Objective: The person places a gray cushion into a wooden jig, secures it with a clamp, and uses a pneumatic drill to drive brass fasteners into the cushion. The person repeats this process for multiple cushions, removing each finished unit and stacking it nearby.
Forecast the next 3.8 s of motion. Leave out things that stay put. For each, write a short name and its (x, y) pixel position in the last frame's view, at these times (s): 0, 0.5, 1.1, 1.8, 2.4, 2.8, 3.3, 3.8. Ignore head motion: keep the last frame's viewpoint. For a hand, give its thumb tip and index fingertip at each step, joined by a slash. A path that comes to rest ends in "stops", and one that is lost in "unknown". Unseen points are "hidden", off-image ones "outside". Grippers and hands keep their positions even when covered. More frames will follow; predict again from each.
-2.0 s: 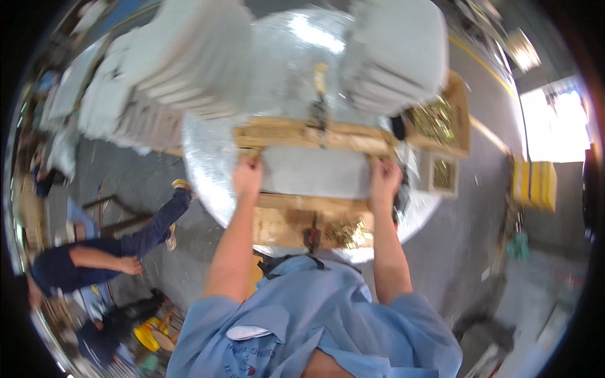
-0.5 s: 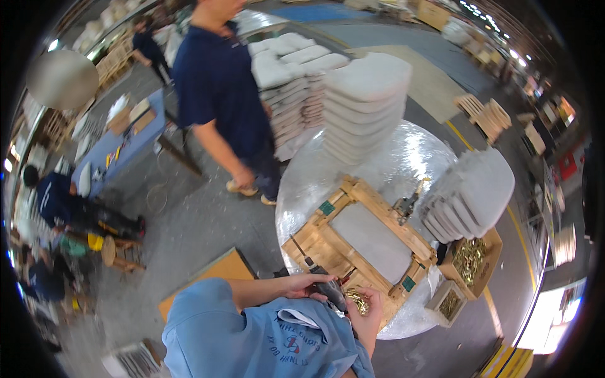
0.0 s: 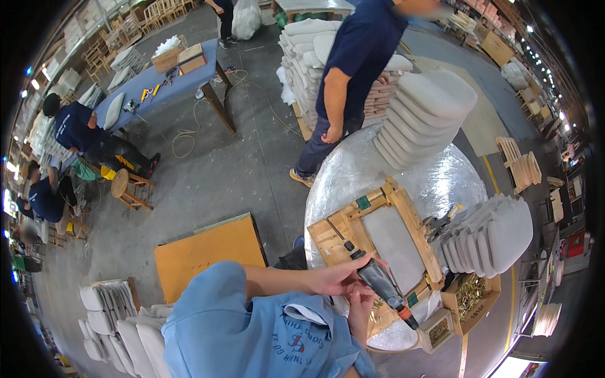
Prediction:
pneumatic drill: (380, 282) (387, 307) (395, 363) (407, 356) (396, 359) (379, 333) (373, 324) (374, 328)
left hand: (368, 254)/(385, 268) (380, 285)/(366, 299) (312, 238)/(310, 248) (321, 231)/(319, 239) (389, 256)/(385, 268) (388, 267)/(377, 269) (360, 220)/(378, 242) (364, 233)/(373, 252)
right hand: (352, 292)/(361, 283) (403, 311)/(412, 298) (417, 367)/(417, 366) (436, 345)/(435, 355) (423, 364)/(427, 362) (407, 336)/(414, 331) (395, 323)/(406, 318) (395, 324)/(406, 321)

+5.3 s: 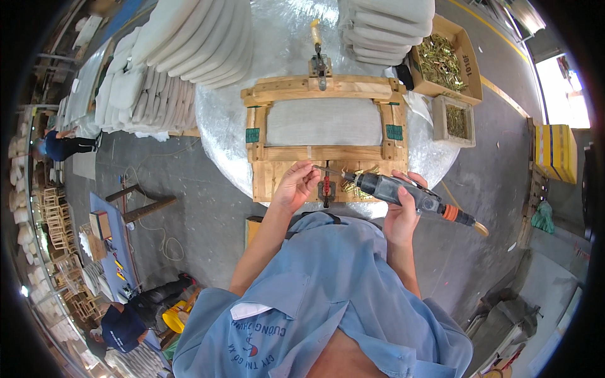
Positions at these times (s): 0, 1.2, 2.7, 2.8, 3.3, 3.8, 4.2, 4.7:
pneumatic drill: (402, 193) (444, 162) (412, 91) (415, 89) (420, 158) (414, 183) (416, 185) (421, 178)
left hand: (306, 167)/(307, 164) (358, 121)/(359, 129) (371, 131)/(377, 117) (371, 129)/(377, 117) (317, 134)/(335, 130) (317, 143)/(330, 144) (321, 146)/(327, 147) (326, 140)/(331, 141)
right hand: (403, 190)/(412, 172) (440, 152)/(453, 146) (395, 89)/(404, 81) (394, 89)/(404, 82) (410, 150)/(426, 137) (406, 178)/(422, 160) (413, 181)/(427, 164) (417, 172)/(431, 158)

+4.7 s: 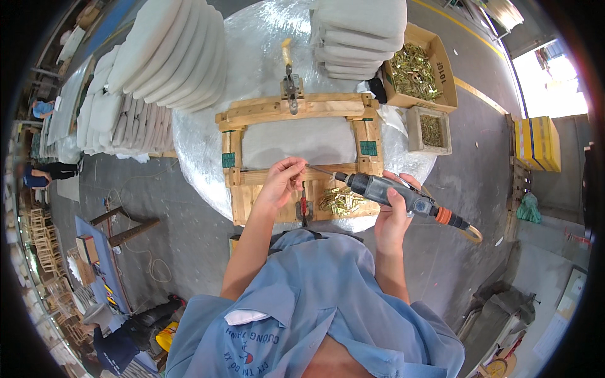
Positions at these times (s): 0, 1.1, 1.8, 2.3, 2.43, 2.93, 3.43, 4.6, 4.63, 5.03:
pneumatic drill: (395, 195) (404, 144) (387, 121) (390, 161) (384, 188) (377, 208) (371, 208) (368, 200) (368, 200) (358, 202)
left hand: (300, 163)/(304, 163) (267, 144)/(267, 157) (270, 146)/(270, 159) (265, 156)/(277, 157) (272, 173)/(287, 170) (277, 177)/(299, 175) (284, 189)/(296, 186) (281, 177)/(296, 181) (281, 177)/(296, 181) (276, 179)/(288, 182)
right hand: (390, 190)/(404, 174) (389, 134)/(403, 125) (368, 117)/(376, 107) (371, 153)/(385, 143) (369, 183)/(383, 169) (363, 206)/(376, 188) (361, 206)/(375, 185) (362, 198)/(371, 176) (362, 199)/(371, 177) (352, 200)/(363, 177)

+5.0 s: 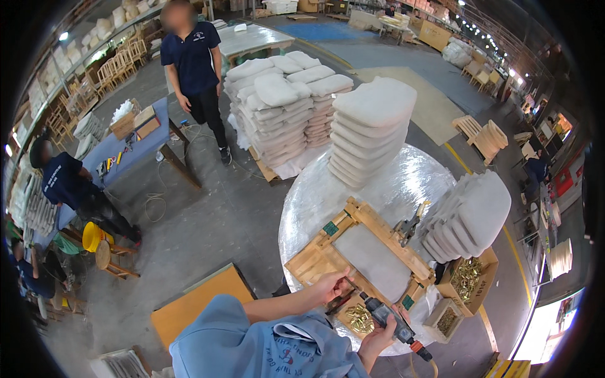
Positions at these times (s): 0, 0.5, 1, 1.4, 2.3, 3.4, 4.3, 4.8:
pneumatic drill: (391, 322) (390, 319) (400, 306) (410, 242) (384, 225) (376, 198) (378, 315) (379, 322)
left hand: (347, 269)/(350, 279) (346, 268)/(348, 279) (348, 280)/(343, 287) (332, 221)/(329, 219) (342, 241)/(350, 231) (343, 239)/(349, 231) (304, 244)/(323, 245) (319, 268)/(327, 274)
right hand: (392, 318)/(405, 311) (390, 314)/(402, 308) (402, 297)/(411, 291) (396, 234)/(409, 225) (371, 220)/(382, 211) (361, 200)/(368, 194) (376, 311)/(390, 304) (376, 315)/(392, 309)

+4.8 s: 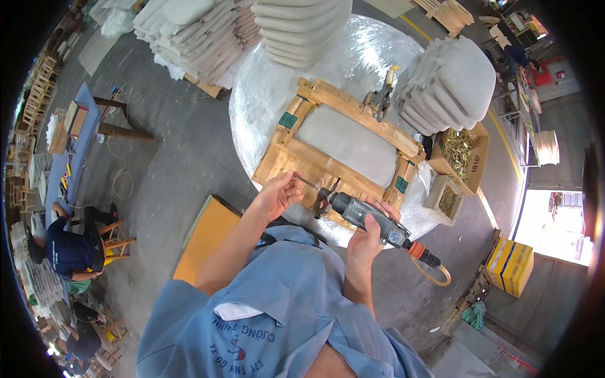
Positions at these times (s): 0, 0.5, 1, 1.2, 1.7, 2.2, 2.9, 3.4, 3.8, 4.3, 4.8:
pneumatic drill: (376, 223) (367, 213) (369, 211) (368, 206) (381, 206) (379, 121) (351, 93) (346, 91) (342, 92) (342, 92) (335, 74)
left hand: (287, 172)/(298, 175) (284, 180)/(284, 181) (289, 185)/(286, 183) (292, 186)/(289, 183) (301, 191)/(299, 177) (305, 127)/(286, 122) stops
right hand: (370, 216)/(387, 203) (356, 207)/(373, 195) (356, 204)/(373, 194) (361, 201)/(376, 191) (384, 199)/(389, 191) (361, 115)/(377, 104) (332, 92)/(343, 79) (326, 92)/(336, 78) (322, 93)/(331, 78) (324, 94)/(332, 79) (315, 80)/(323, 67)

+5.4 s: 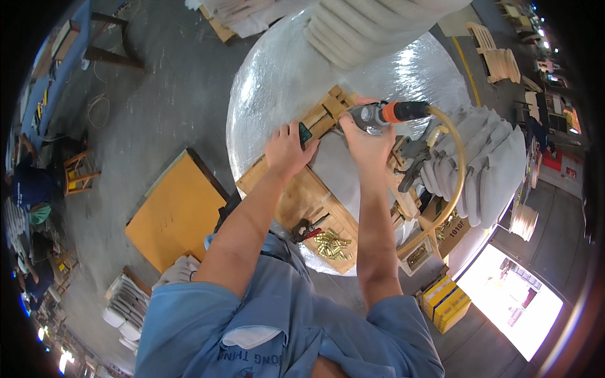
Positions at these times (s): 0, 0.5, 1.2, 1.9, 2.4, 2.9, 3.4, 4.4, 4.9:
pneumatic drill: (373, 115) (394, 241) (355, 276) (371, 250) (375, 248) hidden hidden (361, 283) (361, 283)
yellow-handled toggle clamp: (416, 165) (416, 165) (416, 165) (416, 165) (416, 165) (415, 152) (417, 144) (416, 153) (423, 154)
left hand: (315, 143)/(296, 124) (344, 164)/(341, 161) unknown
right hand: (345, 117)/(360, 103) (393, 232)/(401, 226) (361, 283)/(361, 273) (369, 256)/(364, 242) (372, 257)/(359, 266) (449, 129)/(444, 124) (435, 109)/(437, 110) (452, 164)/(439, 158) (324, 221)/(318, 228)

